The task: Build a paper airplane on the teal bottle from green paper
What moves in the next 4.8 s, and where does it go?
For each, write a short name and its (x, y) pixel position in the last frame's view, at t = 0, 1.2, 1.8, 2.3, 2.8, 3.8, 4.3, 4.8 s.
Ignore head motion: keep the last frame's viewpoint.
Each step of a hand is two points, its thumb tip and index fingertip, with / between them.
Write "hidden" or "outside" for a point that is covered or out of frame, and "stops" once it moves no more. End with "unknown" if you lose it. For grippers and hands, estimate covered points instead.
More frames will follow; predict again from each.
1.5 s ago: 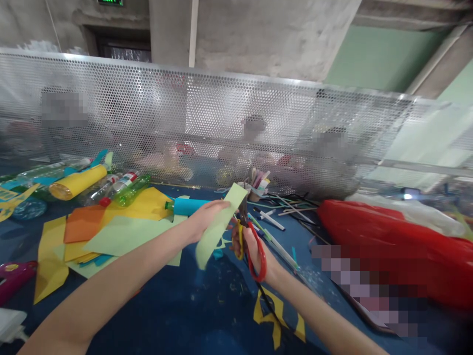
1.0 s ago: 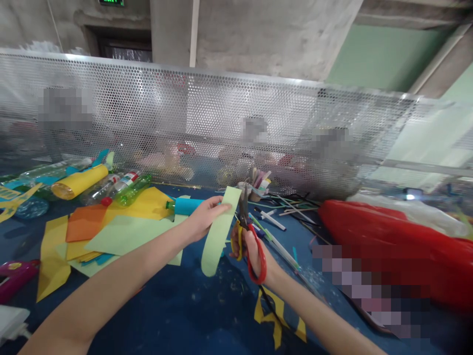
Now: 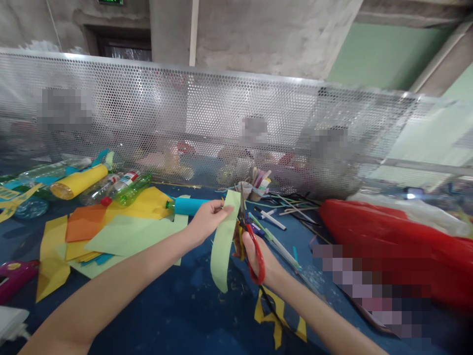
light green paper strip: (223, 239) (226, 240) (220, 235) (223, 240) (211, 228) (218, 202) (209, 208) (208, 198)
left hand: (237, 207)/(234, 214) (237, 208)/(238, 213) (233, 206)/(235, 211) (234, 207)/(236, 213) (229, 204)/(229, 210) (219, 198)/(216, 197) (230, 204)/(234, 216) (224, 198)/(222, 200)

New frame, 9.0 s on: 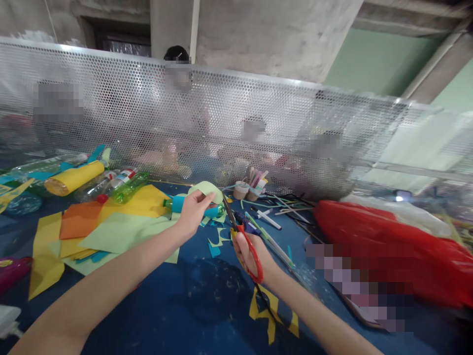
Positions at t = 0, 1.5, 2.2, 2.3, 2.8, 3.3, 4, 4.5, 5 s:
light green paper strip: (207, 188) (214, 191) (214, 193) (215, 194) (211, 195) (218, 206) (216, 211) (228, 221) (213, 231)
red and yellow scissors: (239, 234) (240, 234) (241, 236) (240, 234) (256, 232) (261, 243) (271, 231) stops
left hand: (218, 193)/(218, 192) (223, 200)/(222, 201) (222, 202)/(222, 198) (222, 201)/(221, 194) (220, 215)/(202, 187) (225, 231)/(212, 196) (223, 227)/(209, 202) (224, 226)/(228, 215) (217, 216)/(218, 218)
right hand: (233, 230)/(240, 249) (234, 230)/(237, 252) (233, 228)/(238, 250) (234, 225)/(237, 247) (254, 231)/(263, 242) (264, 239)/(270, 250) (274, 228)/(275, 223) (229, 243)/(222, 243) (219, 260)/(219, 263)

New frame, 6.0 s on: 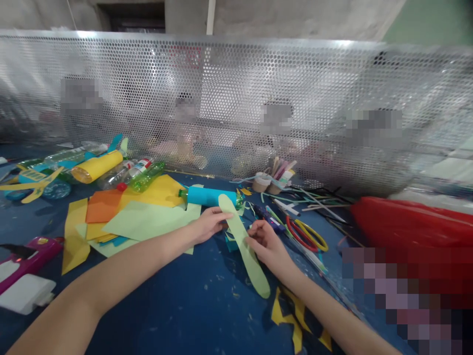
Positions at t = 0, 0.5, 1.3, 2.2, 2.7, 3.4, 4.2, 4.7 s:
light green paper strip: (243, 244) (251, 237) (247, 242) (241, 248) (229, 209) (236, 221) (253, 230) (242, 242)
red and yellow scissors: (300, 231) (300, 231) hidden (300, 229) (303, 212) (302, 233) (312, 239) (312, 239)
left hand: (235, 214)/(235, 213) (233, 214)/(228, 209) (236, 241)/(249, 229) (225, 252)/(247, 242) (230, 216)/(244, 189) (237, 227)/(249, 198) (248, 245)/(259, 205) (245, 229)/(251, 221)
right hand: (244, 235)/(252, 231) (255, 237)/(258, 243) (269, 228)/(262, 225) (291, 227)/(304, 237) (284, 205)/(281, 217) (296, 228)/(309, 240) (264, 218)/(261, 212) (256, 232)/(245, 230)

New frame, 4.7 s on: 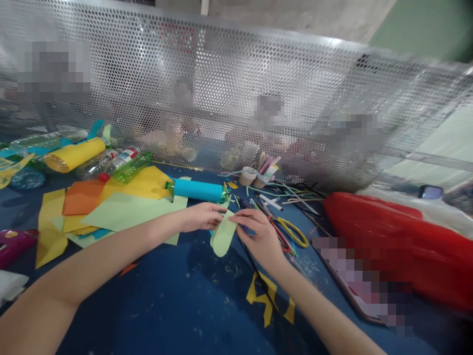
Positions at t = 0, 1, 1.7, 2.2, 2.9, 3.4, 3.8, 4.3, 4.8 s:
left hand: (227, 220)/(234, 213) (226, 232)/(235, 210) (225, 234)/(234, 212) (225, 235)/(235, 214) (222, 238)/(233, 217) (223, 238)/(234, 221) (224, 237)/(235, 224) (224, 236)/(231, 227) (228, 236)/(227, 238)
right hand: (237, 223)/(227, 221) (237, 215)/(238, 211) (235, 220)/(235, 215) (238, 216)/(235, 217) (238, 216)/(235, 218) (238, 216)/(239, 223) (241, 216)/(248, 226) (242, 212)/(243, 225) (242, 214)/(246, 222)

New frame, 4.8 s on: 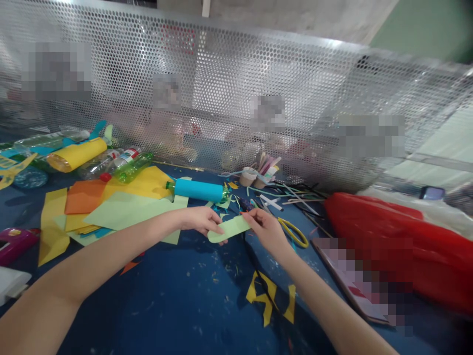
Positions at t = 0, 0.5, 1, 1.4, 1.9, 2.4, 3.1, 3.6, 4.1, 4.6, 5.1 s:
light green paper strip: (230, 229) (232, 227) (232, 228) (227, 220) (225, 222) (245, 212) (230, 228) (220, 227) (218, 225) (216, 216) (208, 195)
red and yellow scissors: (287, 229) (287, 229) (287, 229) (287, 229) (287, 229) (287, 229) (287, 229) (276, 227) (276, 228) (286, 224) (251, 231)
left hand: (228, 236)/(228, 237) (229, 233)/(227, 238) (230, 228)/(231, 230) (228, 218)/(225, 220) (230, 221)/(224, 223) (229, 224)/(221, 228) (225, 239)/(243, 218) (221, 232)/(240, 208) (221, 226)/(236, 206) (218, 220)/(234, 196) (208, 201)/(221, 174)
right hand: (242, 213)/(246, 222) (245, 212)/(247, 222) (243, 214)/(246, 221) (246, 220)/(240, 209) (251, 215)/(250, 211) (254, 209)/(256, 209) (255, 211)/(254, 217) (274, 230)/(276, 231) (271, 229)/(286, 225) (275, 217)/(285, 227) (251, 221)/(247, 247)

